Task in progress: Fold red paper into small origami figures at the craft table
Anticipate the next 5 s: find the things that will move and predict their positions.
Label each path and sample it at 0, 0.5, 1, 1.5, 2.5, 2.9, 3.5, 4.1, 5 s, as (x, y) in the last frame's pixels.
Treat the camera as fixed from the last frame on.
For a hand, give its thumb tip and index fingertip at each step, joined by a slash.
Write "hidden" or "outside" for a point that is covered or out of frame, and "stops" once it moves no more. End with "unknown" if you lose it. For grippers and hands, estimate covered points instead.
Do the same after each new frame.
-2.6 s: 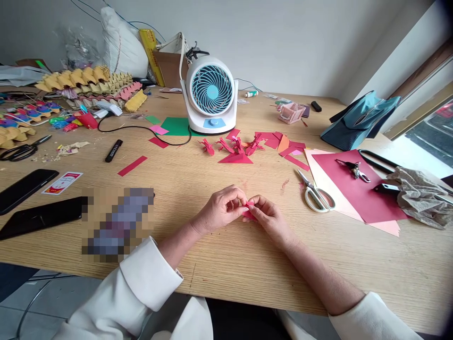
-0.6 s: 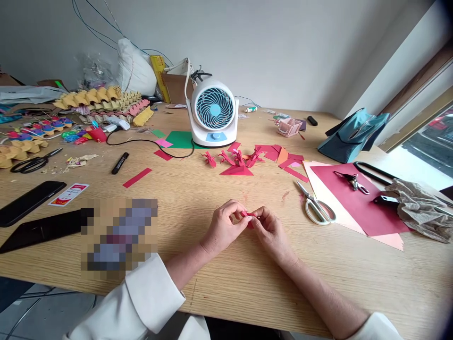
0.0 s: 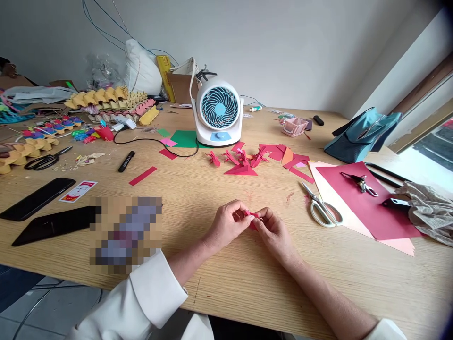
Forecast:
right hand: (253, 217)/(255, 221) (253, 218)/(254, 220) (252, 221)/(250, 226) (252, 221)/(249, 224) (250, 221)/(252, 228) (248, 224)/(252, 231) (247, 223)/(253, 233) (247, 224)/(254, 234) (250, 221)/(252, 225)

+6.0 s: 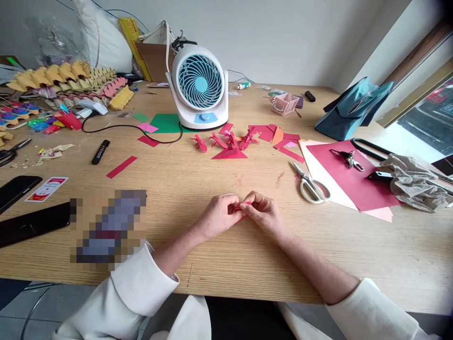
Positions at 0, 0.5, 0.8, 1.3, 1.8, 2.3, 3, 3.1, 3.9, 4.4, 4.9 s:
small red folded origami paper: (242, 207) (241, 208) (242, 206) (240, 197) (241, 202) (240, 193) (236, 197) (236, 197) (237, 199) (238, 205) (238, 210)
left hand: (246, 210)/(235, 215) (247, 207)/(236, 213) (245, 206)/(236, 210) (243, 198)/(238, 201) (244, 201)/(240, 202) (238, 196)/(242, 196) (244, 196)/(239, 199) (244, 196)/(239, 199) (243, 198)/(236, 200) (245, 203)/(237, 204) (245, 202)/(238, 206)
right hand: (240, 206)/(245, 209) (244, 201)/(247, 207) (252, 194)/(248, 204) (237, 207)/(243, 214) (245, 202)/(240, 214) (247, 197)/(250, 206) (237, 208)/(248, 218) (237, 209)/(250, 219) (236, 210)/(250, 219) (235, 210)/(245, 220) (236, 209)/(244, 221)

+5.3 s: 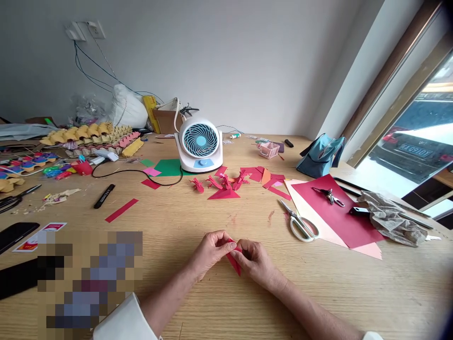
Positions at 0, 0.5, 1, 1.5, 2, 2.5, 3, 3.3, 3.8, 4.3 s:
small red folded origami paper: (234, 257) (235, 259) (234, 258) (235, 260) (235, 258) (233, 257) (239, 241) (235, 236) (234, 244) (232, 241)
left hand: (241, 244)/(232, 249) (239, 243)/(231, 248) (236, 238)/(229, 244) (239, 247)/(231, 250) (238, 244)/(231, 250) (236, 242)/(230, 249) (238, 243)/(235, 249) (237, 243)/(230, 248) (238, 243)/(233, 246) (234, 237)/(229, 244)
right hand: (230, 251)/(241, 263) (232, 252)/(241, 264) (232, 253)/(242, 264) (231, 253)/(242, 266) (231, 252)/(241, 266) (232, 250)/(239, 263) (240, 239)/(245, 248) (240, 238)/(241, 244) (236, 243)/(241, 251) (242, 239)/(240, 236)

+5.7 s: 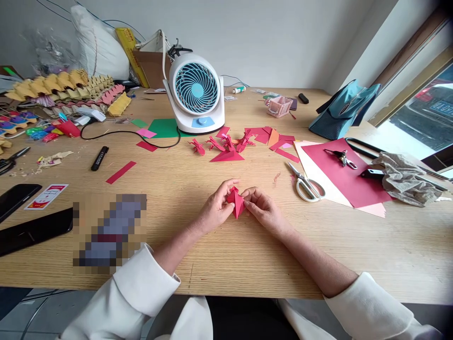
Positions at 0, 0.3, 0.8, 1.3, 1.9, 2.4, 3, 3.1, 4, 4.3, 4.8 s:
small red folded origami paper: (236, 201) (235, 205) (234, 209) (239, 211) (235, 210) (233, 208) (238, 205) (238, 206) (240, 207) (239, 204) (236, 204)
left hand: (234, 206)/(241, 184) (236, 201)/(239, 193) (242, 204)/(241, 198) (238, 209)/(241, 200) (243, 207)/(240, 199) (245, 207)/(242, 204) (236, 209)/(245, 199) (237, 210)/(245, 200) (238, 211)/(245, 205) (237, 206)/(241, 205) (238, 205)/(240, 204)
right hand: (244, 200)/(242, 198) (245, 207)/(235, 203) (249, 211)/(233, 213) (256, 208)/(248, 209) (248, 212)/(242, 213) (244, 207)/(246, 209) (248, 203)/(249, 204) (246, 205)/(246, 205) (255, 203)/(247, 205) (258, 199)/(249, 198) (247, 204)/(245, 201)

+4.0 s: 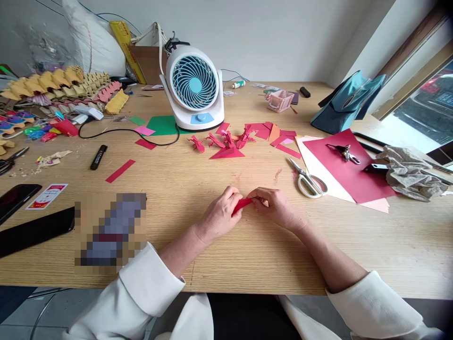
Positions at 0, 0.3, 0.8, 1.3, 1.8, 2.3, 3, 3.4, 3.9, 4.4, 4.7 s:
left hand: (239, 208)/(246, 202) (238, 203)/(241, 202) (239, 202)/(241, 201) (235, 204)/(241, 203) (238, 205)/(242, 206) (240, 201)/(244, 202) (242, 202)/(246, 203) (244, 206)/(249, 205) (240, 195)/(241, 194) (240, 196)/(237, 195) (242, 196)/(241, 195)
right hand: (256, 200)/(247, 202) (259, 196)/(250, 195) (248, 201)/(245, 198) (253, 199)/(249, 202) (256, 200)/(249, 203) (245, 200)/(245, 201) (246, 199)/(247, 201) (246, 199)/(248, 203) (248, 194)/(245, 195) (245, 201)/(243, 198) (245, 200)/(243, 198)

